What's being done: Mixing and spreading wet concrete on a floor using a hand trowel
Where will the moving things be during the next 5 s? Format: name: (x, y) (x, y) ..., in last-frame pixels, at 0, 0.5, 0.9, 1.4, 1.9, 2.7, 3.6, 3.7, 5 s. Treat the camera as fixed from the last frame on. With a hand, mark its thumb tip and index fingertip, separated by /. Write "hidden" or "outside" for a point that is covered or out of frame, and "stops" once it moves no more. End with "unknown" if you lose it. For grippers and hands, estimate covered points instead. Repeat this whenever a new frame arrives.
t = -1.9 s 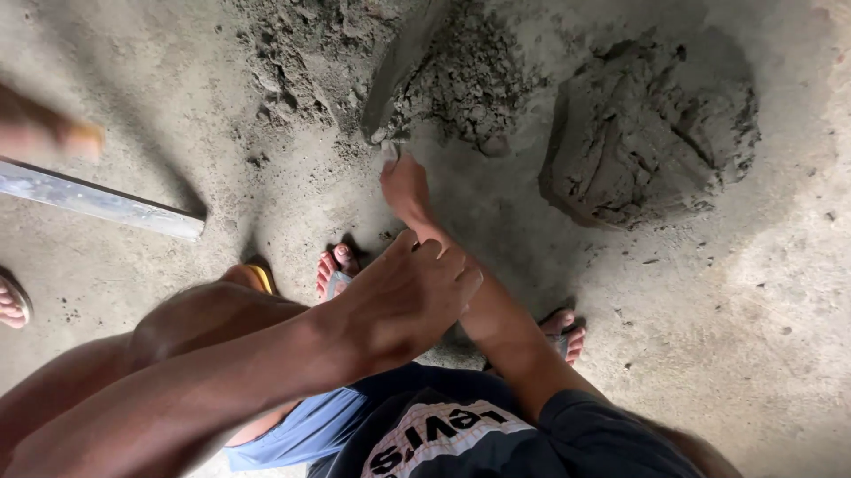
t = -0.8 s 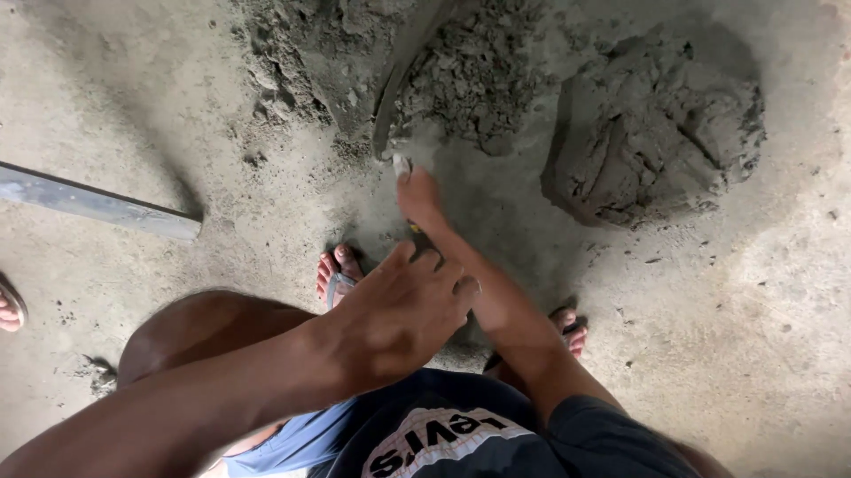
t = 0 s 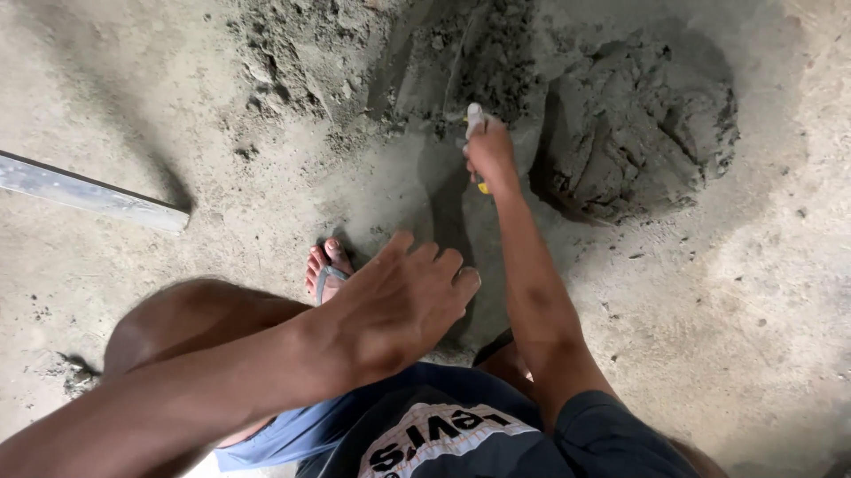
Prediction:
hand trowel with yellow and grey handle: (459, 93) (484, 89) (423, 112) (377, 139) (370, 150) (427, 72) (377, 175) (363, 188) (379, 103)
left hand: (448, 299)/(455, 300) (446, 295)/(453, 289) (452, 306)/(458, 295) (439, 309)/(455, 280) (448, 297)/(456, 284) (446, 307)/(449, 299) (450, 309)/(448, 303) (451, 309)/(455, 295) (450, 306)/(458, 296)
right hand: (480, 123)/(472, 125) (506, 114)/(490, 126) (446, 138)/(453, 145) (395, 170)/(399, 178) (396, 184)/(408, 158) (449, 106)/(456, 99) (401, 199)/(409, 208) (382, 216)/(398, 205) (402, 114)/(405, 145)

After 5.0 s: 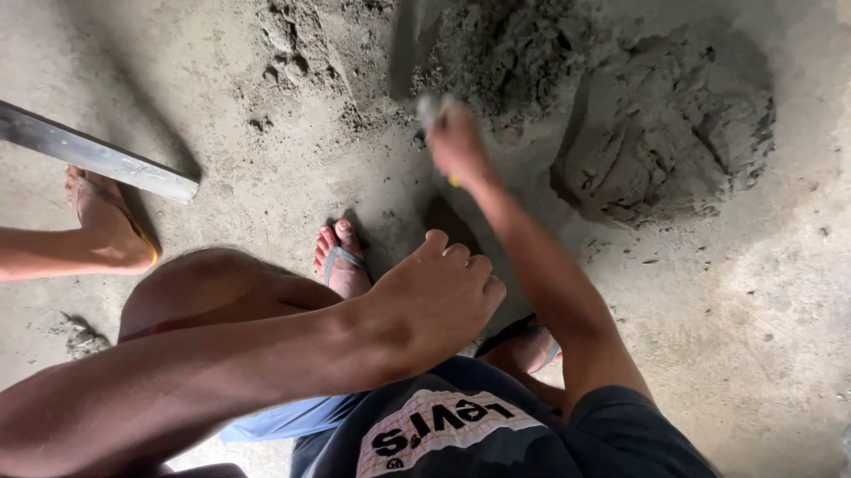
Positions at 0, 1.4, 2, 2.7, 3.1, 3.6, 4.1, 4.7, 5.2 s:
hand trowel with yellow and grey handle: (407, 82) (362, 120) (376, 97) (376, 107) (477, 41) (382, 106) (421, 84) (398, 201) (506, 108)
left hand: (470, 302)/(477, 293) (472, 292)/(470, 285) (447, 294)/(455, 284) (457, 277)/(458, 271) (454, 276)/(454, 277) (468, 261)/(466, 263) (457, 284)/(459, 280) (469, 306)/(468, 300) (469, 312)/(476, 306)
right hand: (430, 96)/(429, 129) (369, 142)/(361, 169) (381, 131)/(381, 138) (379, 136)/(381, 143) (486, 42)/(472, 65) (389, 130)/(381, 155) (441, 103)/(432, 115) (414, 210)/(432, 227) (523, 124)/(518, 132)

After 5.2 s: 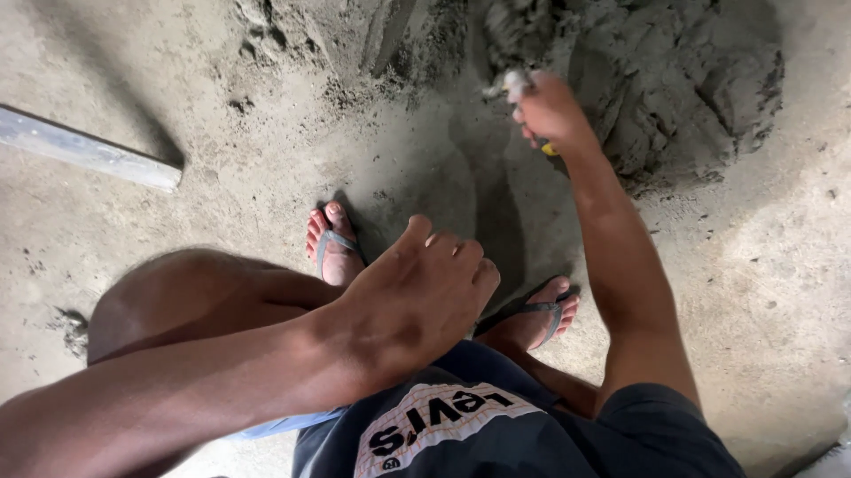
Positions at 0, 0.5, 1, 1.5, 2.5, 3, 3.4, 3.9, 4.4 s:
hand trowel with yellow and grey handle: (497, 73) (490, 47) (487, 31) (445, 51) outside outside outside outside outside
left hand: (461, 289)/(469, 284) (472, 279)/(473, 276) (462, 271)/(454, 264) (449, 269)/(449, 266) (446, 212)/(446, 213) (438, 207)/(435, 214) (401, 237)/(399, 223) (426, 230)/(424, 220) (428, 259)/(427, 242)
right hand: (516, 90)/(512, 99) (510, 45)/(497, 79) (504, 43)/(490, 61) (464, 66)/(451, 72) outside/(458, 2) outside outside outside outside

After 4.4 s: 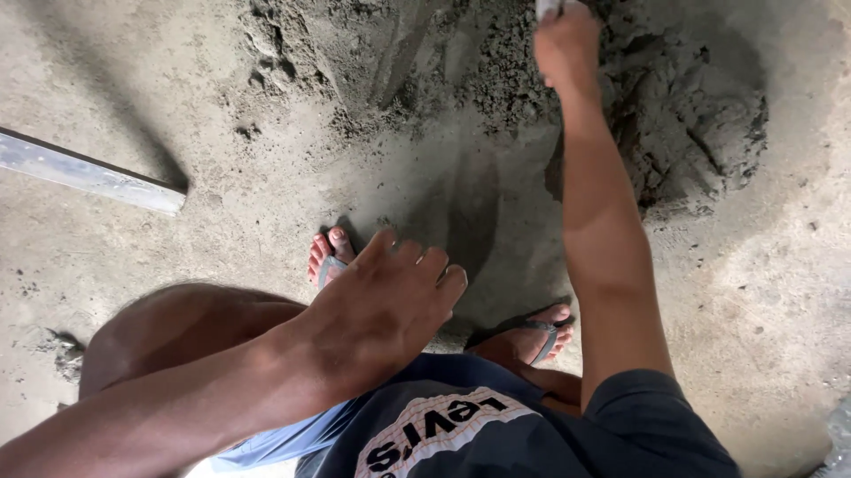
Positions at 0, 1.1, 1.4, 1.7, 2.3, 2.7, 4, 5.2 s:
hand trowel with yellow and grey handle: (551, 5) outside outside outside outside outside outside (458, 16)
left hand: (446, 307)/(445, 289) (439, 290)/(447, 272) (442, 282)/(446, 277) (440, 253)/(430, 239) (458, 274)/(454, 258) (436, 255)/(441, 231) (417, 230)/(418, 231) (448, 275)/(441, 266)
right hand: (551, 13)/(551, 15) (568, 20)/(564, 44) (541, 9)/(533, 19) (492, 21)/outside (503, 25)/(507, 45) (500, 16)/(500, 41) outside/(505, 0) (481, 46)/(476, 60)

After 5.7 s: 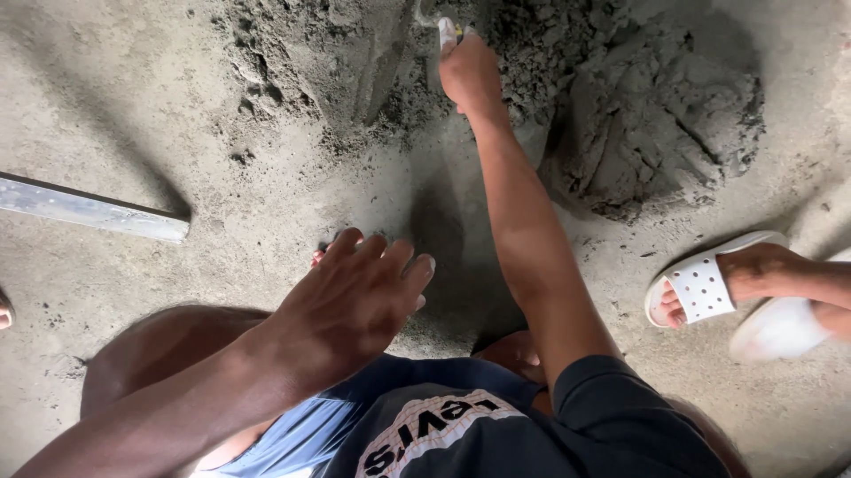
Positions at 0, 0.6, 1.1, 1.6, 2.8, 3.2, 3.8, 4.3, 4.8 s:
hand trowel with yellow and grey handle: (431, 19) (432, 23) (431, 25) (456, 4) (418, 37) (434, 32) (482, 57) (488, 68) (472, 139)
left hand: (419, 295)/(412, 286) (403, 280)/(405, 259) (412, 289)/(411, 277) (397, 265)/(398, 257) (402, 299)/(411, 280) (421, 309)/(417, 301) (395, 324)/(421, 317) (418, 313)/(431, 310) (407, 324)/(425, 317)
right hand: (448, 41)/(453, 47) (442, 47)/(452, 46) (443, 48)/(446, 56) (462, 29)/(457, 41) (436, 72)/(437, 70) (445, 53)/(453, 57) (509, 73)/(511, 77) (514, 85)/(526, 93) (502, 147)/(519, 141)

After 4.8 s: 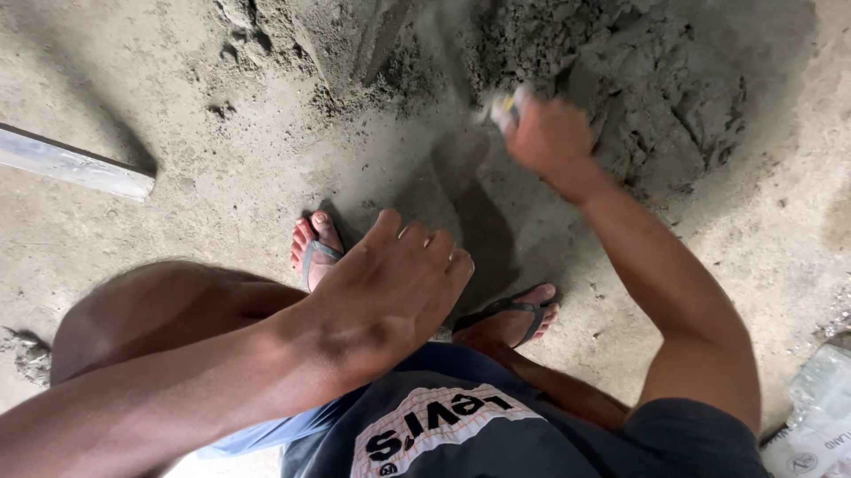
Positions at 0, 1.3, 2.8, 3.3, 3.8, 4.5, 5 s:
hand trowel with yellow and grey handle: (476, 104) (506, 45) (540, 17) outside (387, 54) outside (448, 7)
left hand: (419, 278)/(437, 271) (444, 286)/(457, 273) (371, 244)/(431, 262) (431, 274)/(433, 272) (427, 277)/(430, 254) (427, 286)/(422, 272) (420, 287)/(419, 266)
right hand: (506, 115)/(524, 110) (518, 71)/(518, 78) (544, 56)/(535, 64) outside (397, 88)/(406, 78) (428, 24)/(433, 34) (440, 46)/(443, 48)

